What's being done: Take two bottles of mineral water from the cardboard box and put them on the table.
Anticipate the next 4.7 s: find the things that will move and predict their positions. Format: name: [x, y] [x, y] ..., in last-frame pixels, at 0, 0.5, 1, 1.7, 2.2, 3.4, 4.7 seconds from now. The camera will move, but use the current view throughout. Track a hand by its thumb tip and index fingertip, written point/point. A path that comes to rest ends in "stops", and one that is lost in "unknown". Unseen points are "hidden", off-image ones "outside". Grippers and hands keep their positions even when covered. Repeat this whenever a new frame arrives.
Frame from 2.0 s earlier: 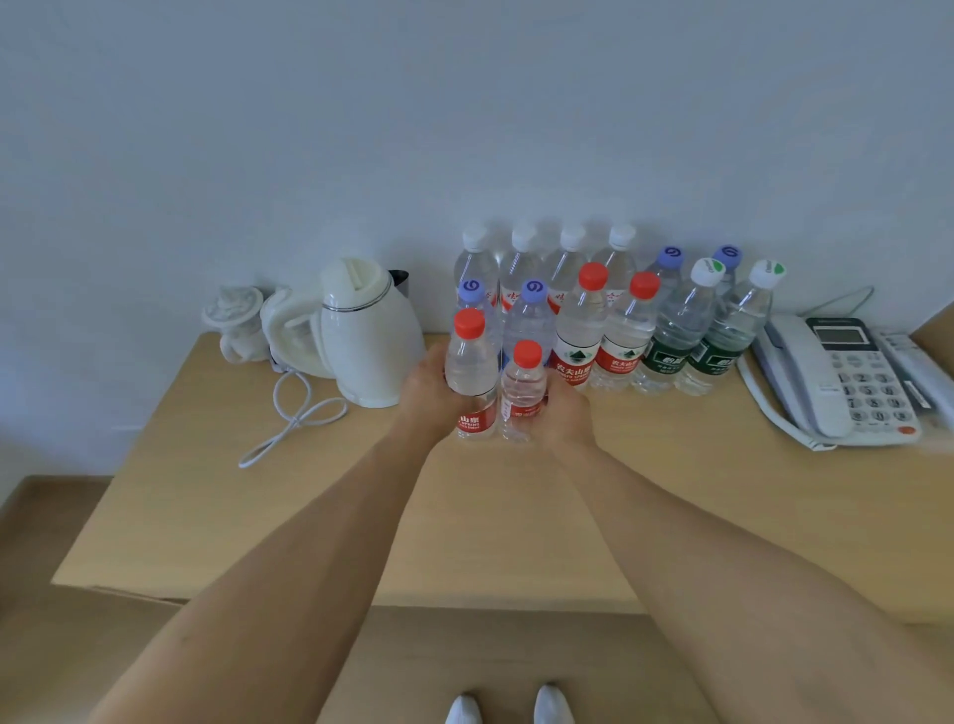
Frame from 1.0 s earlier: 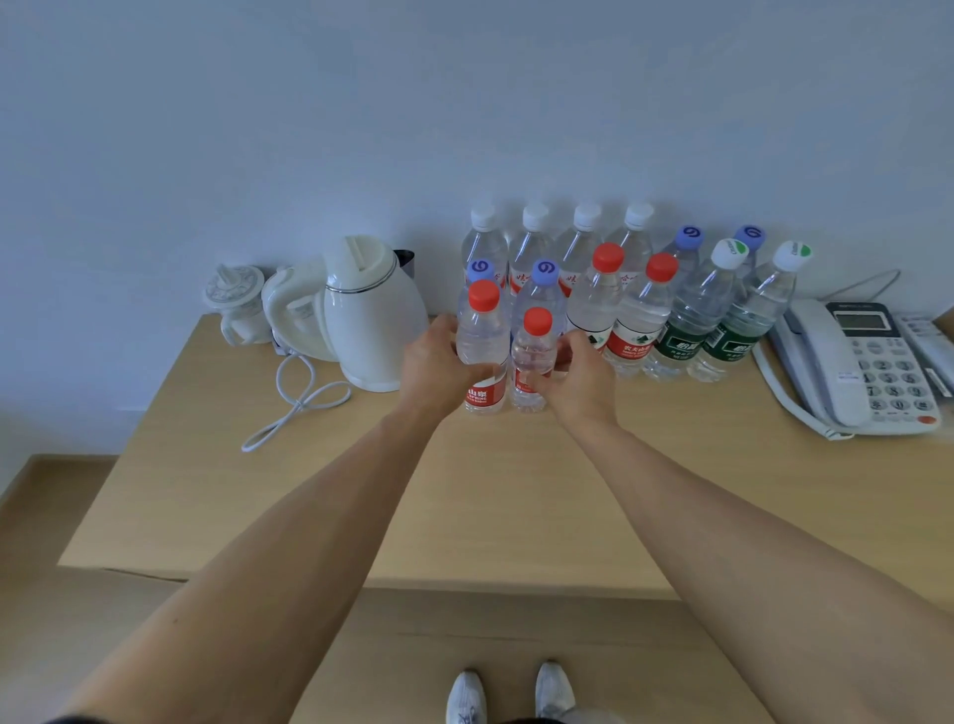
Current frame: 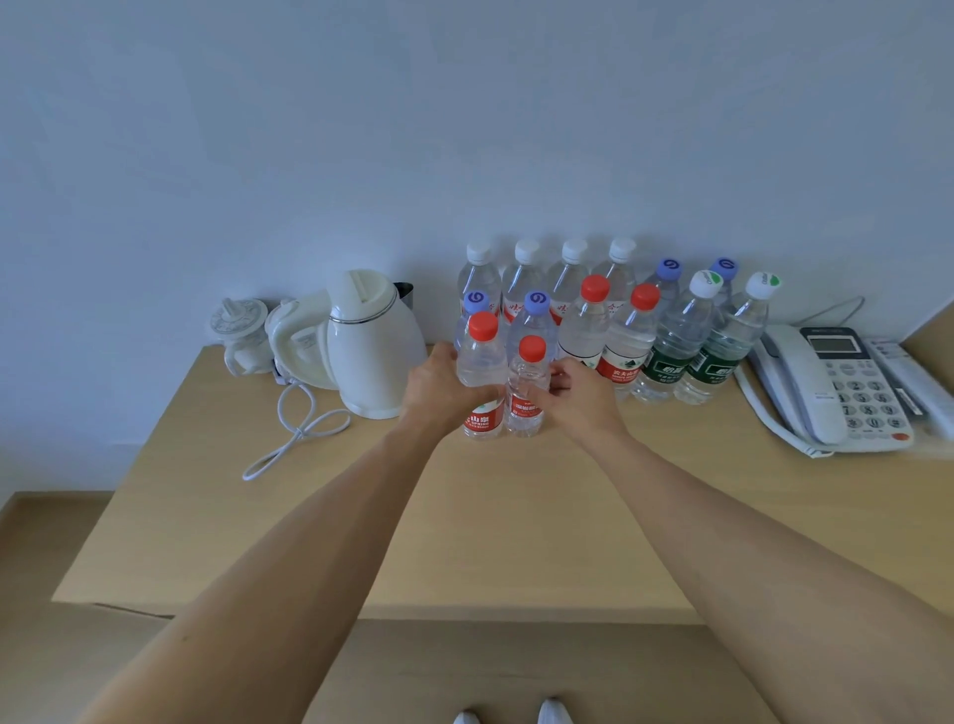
small red-capped water bottle: [528, 388] [528, 389] [532, 408] [532, 408] [532, 408] hidden hidden
left hand: [502, 385]/[463, 361] [494, 374]/[463, 363] [450, 380]/[440, 392] [583, 345]/[568, 342] outside unknown
right hand: [515, 386]/[541, 379] [524, 380]/[546, 374] [573, 393]/[585, 380] [682, 410]/[705, 391] outside unknown

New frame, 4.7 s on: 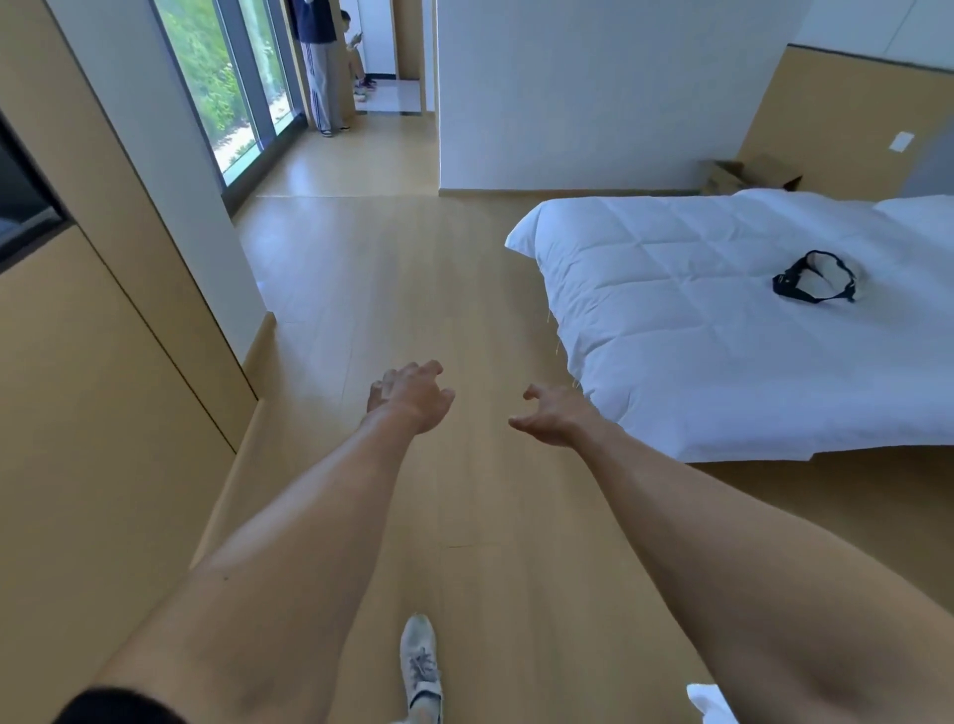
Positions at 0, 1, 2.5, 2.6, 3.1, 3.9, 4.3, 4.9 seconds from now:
left hand: [449, 387]/[437, 369] [426, 202]/[420, 200] [456, 128]/[456, 129] [459, 124]/[459, 124] [473, 103]/[472, 103] [511, 92]/[516, 92] [537, 93]/[543, 92] [584, 87]/[591, 86]
right hand: [509, 417]/[526, 394] [454, 216]/[466, 213] [476, 133]/[479, 136] [478, 130]/[479, 133] [488, 111]/[492, 114] [519, 100]/[524, 103] [543, 99]/[550, 104] [588, 95]/[596, 100]

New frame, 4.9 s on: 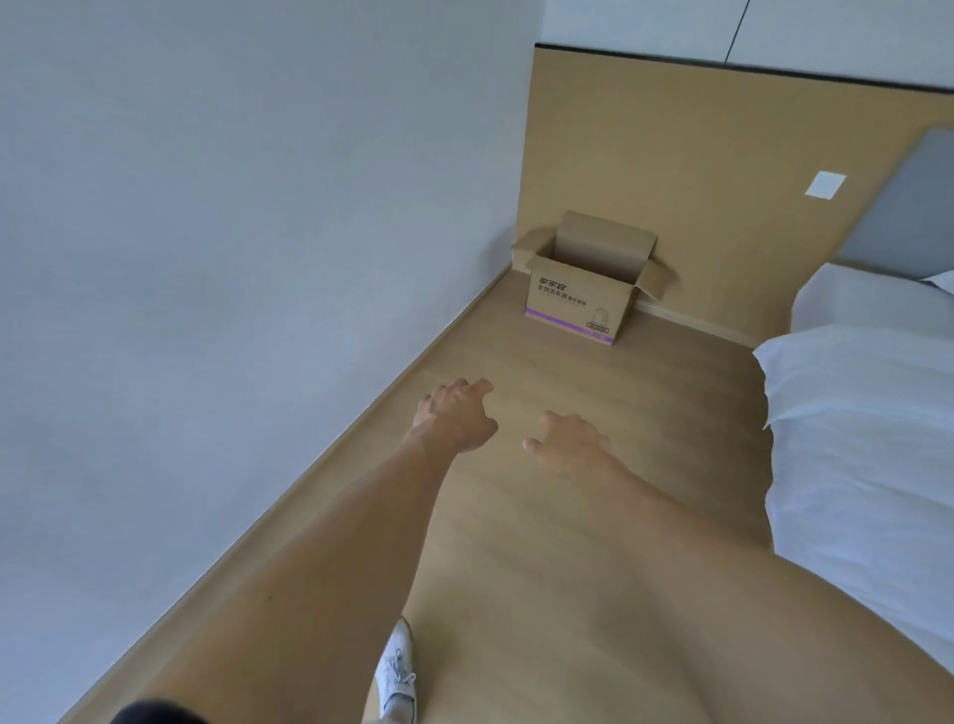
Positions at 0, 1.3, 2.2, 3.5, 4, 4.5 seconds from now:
red-label water bottle with red cap: hidden hidden hidden [614, 262] [611, 293] [611, 302]
left hand: [487, 419]/[489, 383] [543, 211]/[549, 211] [577, 183]/[580, 181] [578, 244]/[576, 246] [554, 272]/[550, 272] [550, 278]/[549, 280]
right hand: [527, 439]/[543, 424] [567, 232]/[583, 233] [607, 188]/[618, 192] [613, 255]/[619, 258] [608, 289]/[613, 292] [614, 298]/[614, 301]

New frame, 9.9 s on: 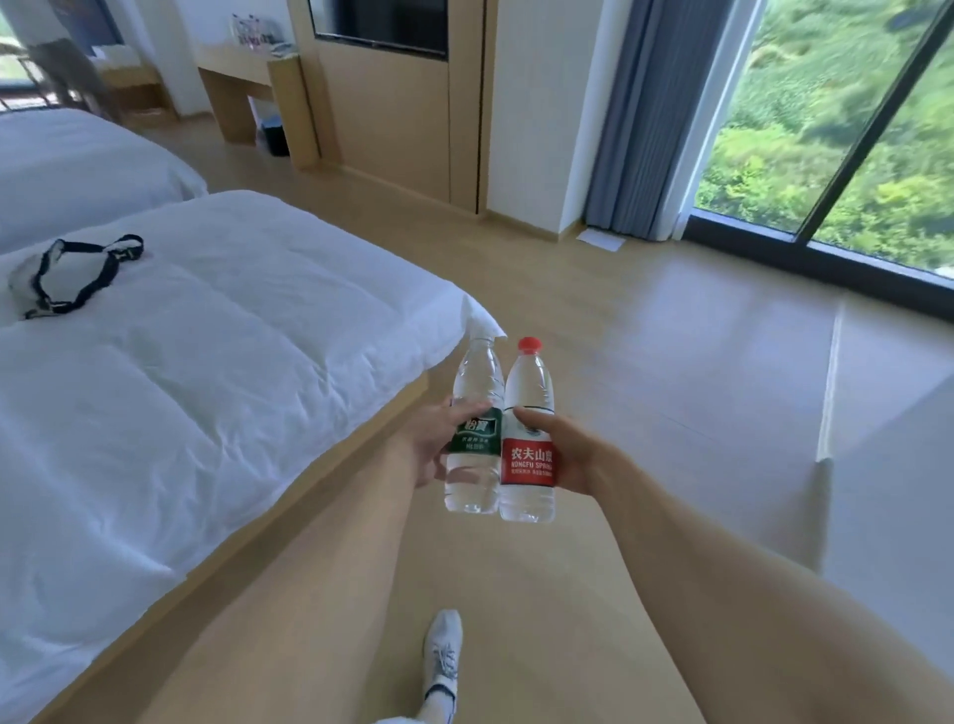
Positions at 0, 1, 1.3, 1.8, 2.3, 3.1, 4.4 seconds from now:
green-label water bottle with white cap: [475, 424] [564, 240] [582, 203] [561, 176] [521, 144] [480, 119] [361, 92]
red-label water bottle with red cap: [528, 433] [594, 250] [611, 211] [585, 180] [542, 147] [494, 118] [375, 90]
left hand: [495, 406]/[490, 410] [580, 223]/[580, 238] [594, 186]/[591, 202] [570, 158]/[564, 172] [527, 127]/[524, 139] [483, 104]/[478, 115] [364, 81]/[359, 91]
right hand: [509, 420]/[503, 427] [586, 234]/[578, 248] [603, 195]/[595, 211] [576, 167]/[574, 182] [533, 136]/[534, 149] [487, 109]/[485, 120] [368, 85]/[367, 92]

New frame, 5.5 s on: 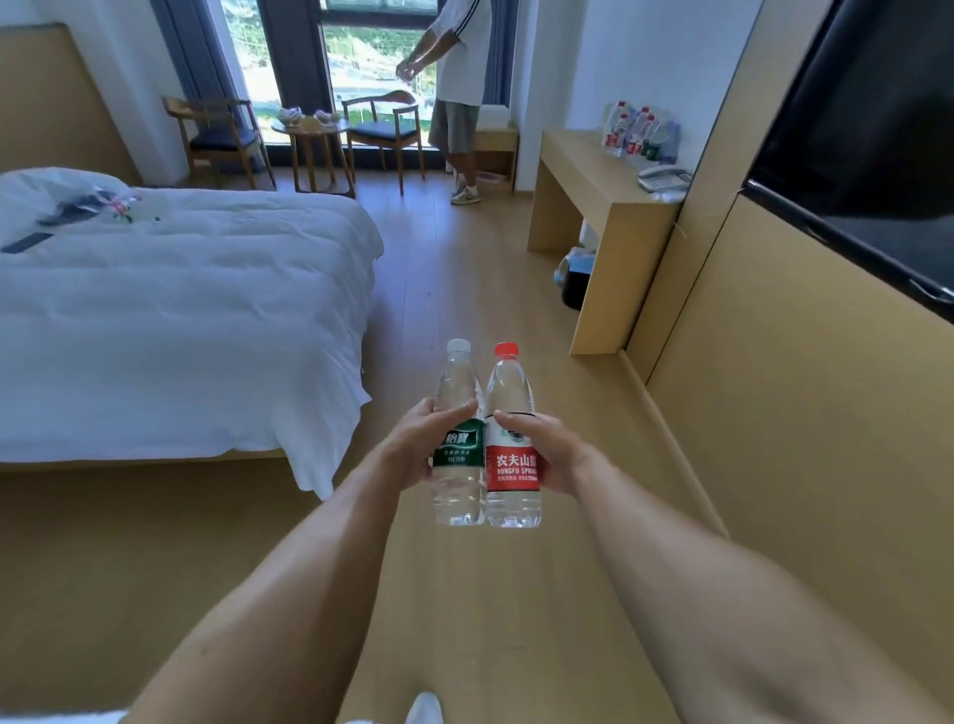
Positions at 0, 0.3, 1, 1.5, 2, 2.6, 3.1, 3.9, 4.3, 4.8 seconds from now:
green-label water bottle with white cap: [458, 436] [449, 346] [479, 235] [488, 207] [487, 175] [510, 146] [533, 139] [582, 123] [602, 117] [614, 127]
red-label water bottle with red cap: [511, 439] [492, 349] [515, 240] [511, 207] [506, 175] [526, 147] [548, 141] [592, 130] [613, 128] [621, 131]
left hand: [482, 409]/[465, 410] [467, 321]/[457, 328] [492, 218]/[481, 225] [499, 192]/[488, 199] [496, 163]/[491, 169] [518, 136]/[513, 140] [541, 130]/[537, 135] [587, 117]/[589, 119] [604, 112]/[611, 114] [610, 130]/[620, 123]
right hand: [488, 424]/[487, 427] [474, 334]/[475, 343] [507, 228]/[508, 239] [504, 197]/[505, 207] [501, 164]/[502, 174] [523, 137]/[522, 146] [546, 132]/[546, 141] [590, 121]/[596, 130] [608, 124]/[619, 127] [614, 133]/[628, 127]

